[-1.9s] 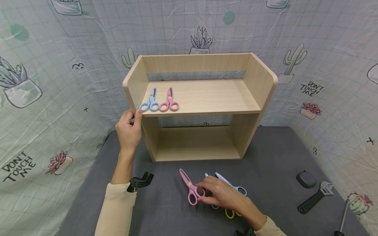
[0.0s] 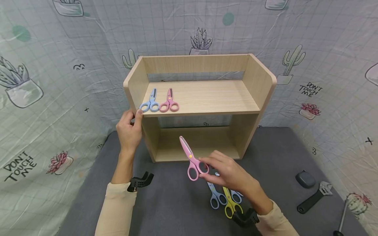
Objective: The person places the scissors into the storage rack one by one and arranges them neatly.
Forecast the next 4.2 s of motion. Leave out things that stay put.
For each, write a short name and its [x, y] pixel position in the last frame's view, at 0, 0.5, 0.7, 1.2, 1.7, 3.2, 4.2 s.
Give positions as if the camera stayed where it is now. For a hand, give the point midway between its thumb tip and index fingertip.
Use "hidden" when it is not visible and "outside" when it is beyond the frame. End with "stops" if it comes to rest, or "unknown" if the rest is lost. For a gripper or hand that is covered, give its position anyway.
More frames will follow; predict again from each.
pink scissors: [192, 158] [196, 145] [197, 136] [197, 114] [196, 101] [189, 99] [189, 99]
right hand: [198, 171] [203, 157] [203, 148] [203, 126] [199, 112] [189, 106] [191, 104]

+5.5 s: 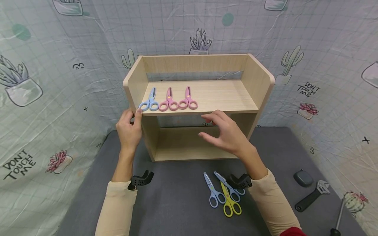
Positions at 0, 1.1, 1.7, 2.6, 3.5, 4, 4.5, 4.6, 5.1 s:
light blue scissors: [213, 191] [213, 191] [213, 191] [213, 191] [211, 191] [208, 190] [207, 189] stops
right hand: [200, 127] [208, 162] [213, 178] [215, 197] [215, 199] [213, 196] [211, 194] [211, 194] [208, 196]

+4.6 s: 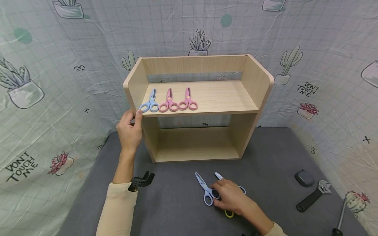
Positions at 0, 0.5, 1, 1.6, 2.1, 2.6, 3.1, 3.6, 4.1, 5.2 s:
light blue scissors: [207, 189] [205, 189] [202, 190] [200, 184] [197, 176] [198, 167] [200, 157] [204, 139] [209, 115] [209, 96]
right hand: [211, 194] [209, 196] [205, 197] [203, 192] [202, 184] [203, 177] [205, 169] [210, 151] [214, 127] [211, 103]

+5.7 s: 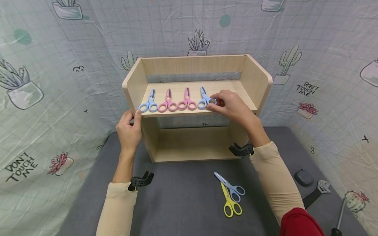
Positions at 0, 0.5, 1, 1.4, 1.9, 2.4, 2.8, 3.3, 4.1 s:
right hand: [208, 104] [207, 104] [206, 104] [207, 104] [211, 108] [214, 118] [219, 129] [224, 143] [231, 166]

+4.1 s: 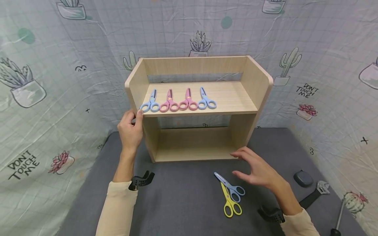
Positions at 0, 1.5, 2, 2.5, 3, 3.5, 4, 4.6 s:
right hand: [232, 166] [237, 194] [236, 194] [234, 197] [232, 197] [231, 194] stops

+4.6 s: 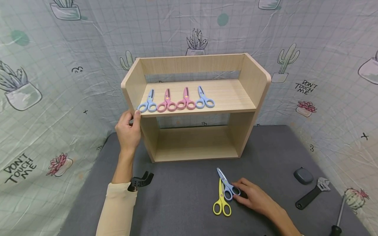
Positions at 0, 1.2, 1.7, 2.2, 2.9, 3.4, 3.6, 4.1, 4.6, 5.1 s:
light blue scissors: [227, 184] [223, 172] [223, 162] [223, 149] [228, 124] [227, 108] [226, 103] [225, 98] stops
right hand: [231, 192] [228, 180] [229, 172] [230, 159] [235, 135] [234, 119] [233, 113] [230, 106] [228, 102] [228, 101]

